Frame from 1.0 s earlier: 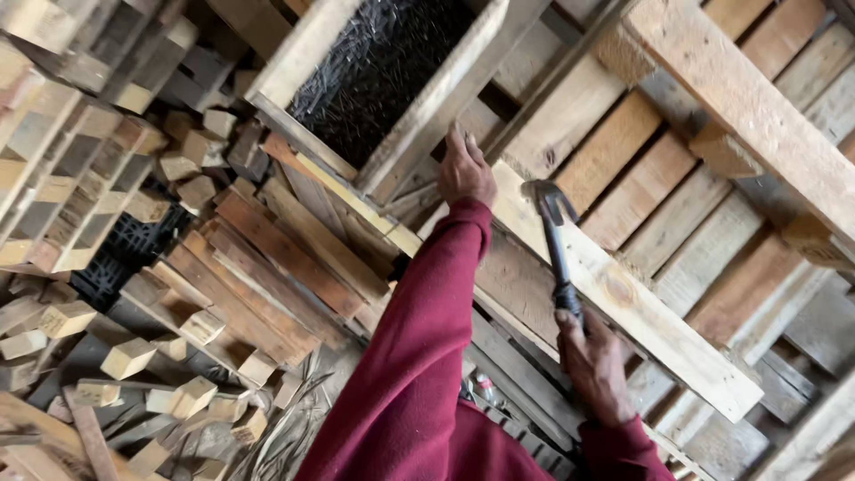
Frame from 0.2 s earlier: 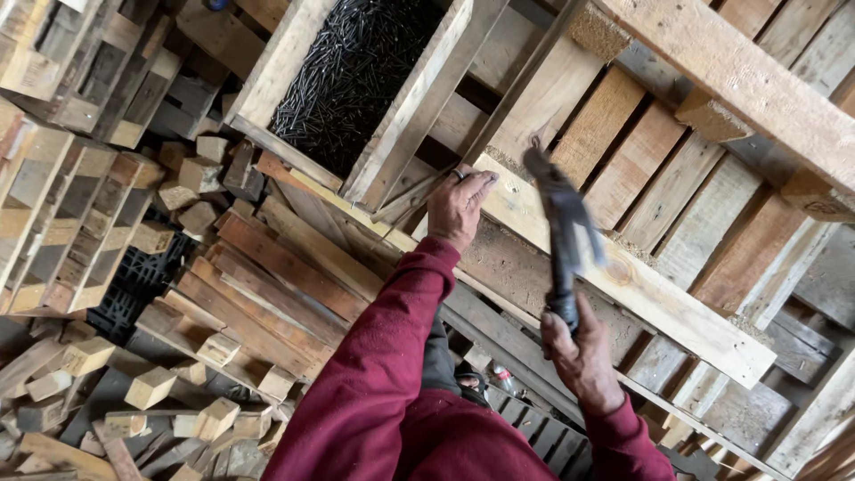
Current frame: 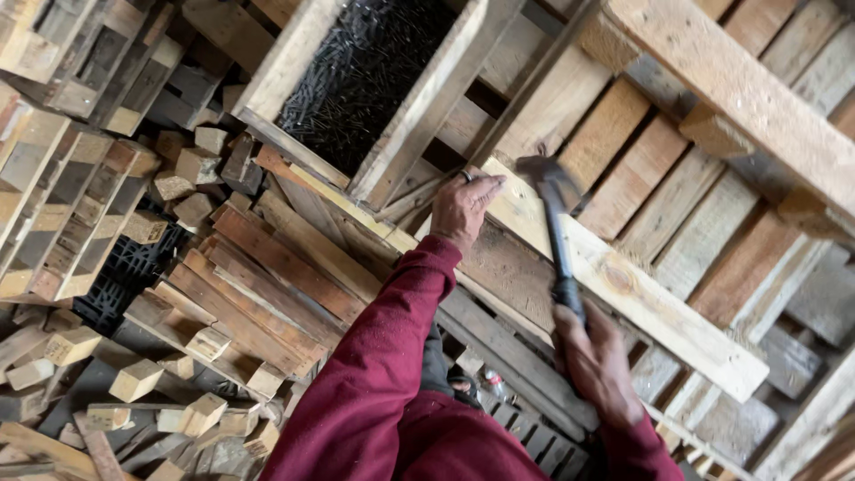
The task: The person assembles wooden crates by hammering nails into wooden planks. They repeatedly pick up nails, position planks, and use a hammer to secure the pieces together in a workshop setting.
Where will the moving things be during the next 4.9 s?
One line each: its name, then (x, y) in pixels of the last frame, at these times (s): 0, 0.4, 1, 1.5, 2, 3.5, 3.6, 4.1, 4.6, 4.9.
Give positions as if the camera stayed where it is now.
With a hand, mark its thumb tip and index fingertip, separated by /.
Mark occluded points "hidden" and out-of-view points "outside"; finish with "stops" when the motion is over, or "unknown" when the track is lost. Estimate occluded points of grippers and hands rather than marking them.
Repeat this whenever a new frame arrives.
claw hammer with dark handle: (557, 240) (561, 239) (717, 194) (669, 184) (571, 237) (620, 385) (640, 403) outside (761, 471) outside
small bunch of nails: hidden hidden hidden hidden hidden (602, 290) (598, 292) (608, 231) stops
left hand: (491, 178)/(493, 166) (435, 134)/(430, 136) (425, 139)/(426, 142) (437, 146)/(426, 145) (416, 140)/(424, 150) (618, 302)/(619, 297) (613, 306)/(614, 301) (612, 228)/(615, 222) (615, 227)/(616, 216) (618, 229)/(607, 229)
right hand: (565, 310)/(558, 305) (575, 289)/(579, 313) (686, 273)/(661, 287) (651, 266)/(634, 285) (574, 296)/(577, 314) (584, 424)/(559, 424) (600, 430)/(577, 422) outside/(652, 448) (684, 433)/(660, 424) outside

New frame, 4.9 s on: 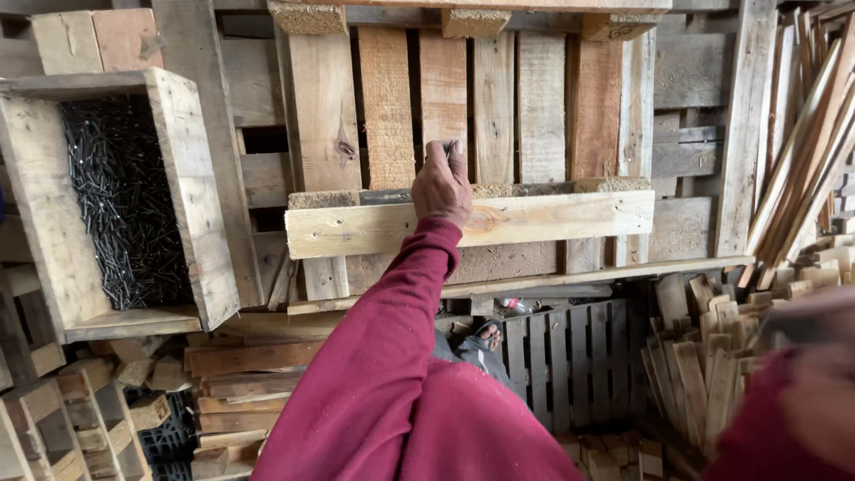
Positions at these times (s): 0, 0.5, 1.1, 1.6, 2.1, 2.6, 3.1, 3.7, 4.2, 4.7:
claw hammer with dark handle: (815, 318) (752, 309) (538, 278) (526, 276) (577, 272) (569, 312) (583, 313) (514, 254) (489, 252) (463, 205)
small bunch of nails: (449, 148) (420, 144) (432, 220) (413, 191) (394, 162) (394, 157) (387, 160) hidden hidden hidden
left hand: (456, 147)/(450, 152) (435, 140)/(439, 147) (455, 218)/(441, 205) (475, 218)/(475, 214) (398, 157)/(393, 141) (399, 155)/(393, 144) (397, 158)/(392, 147) (392, 151)/(390, 144) (424, 172)/(425, 170) (438, 186)/(438, 180)
right hand: (786, 362)/(740, 351) (650, 333)/(625, 316) (527, 324)/(525, 327) (523, 334)/(519, 334) (549, 322)/(549, 319) (553, 300)/(543, 308) (561, 319)/(555, 319) (525, 305)/(530, 317) (490, 301)/(490, 311) (474, 257)/(499, 269)

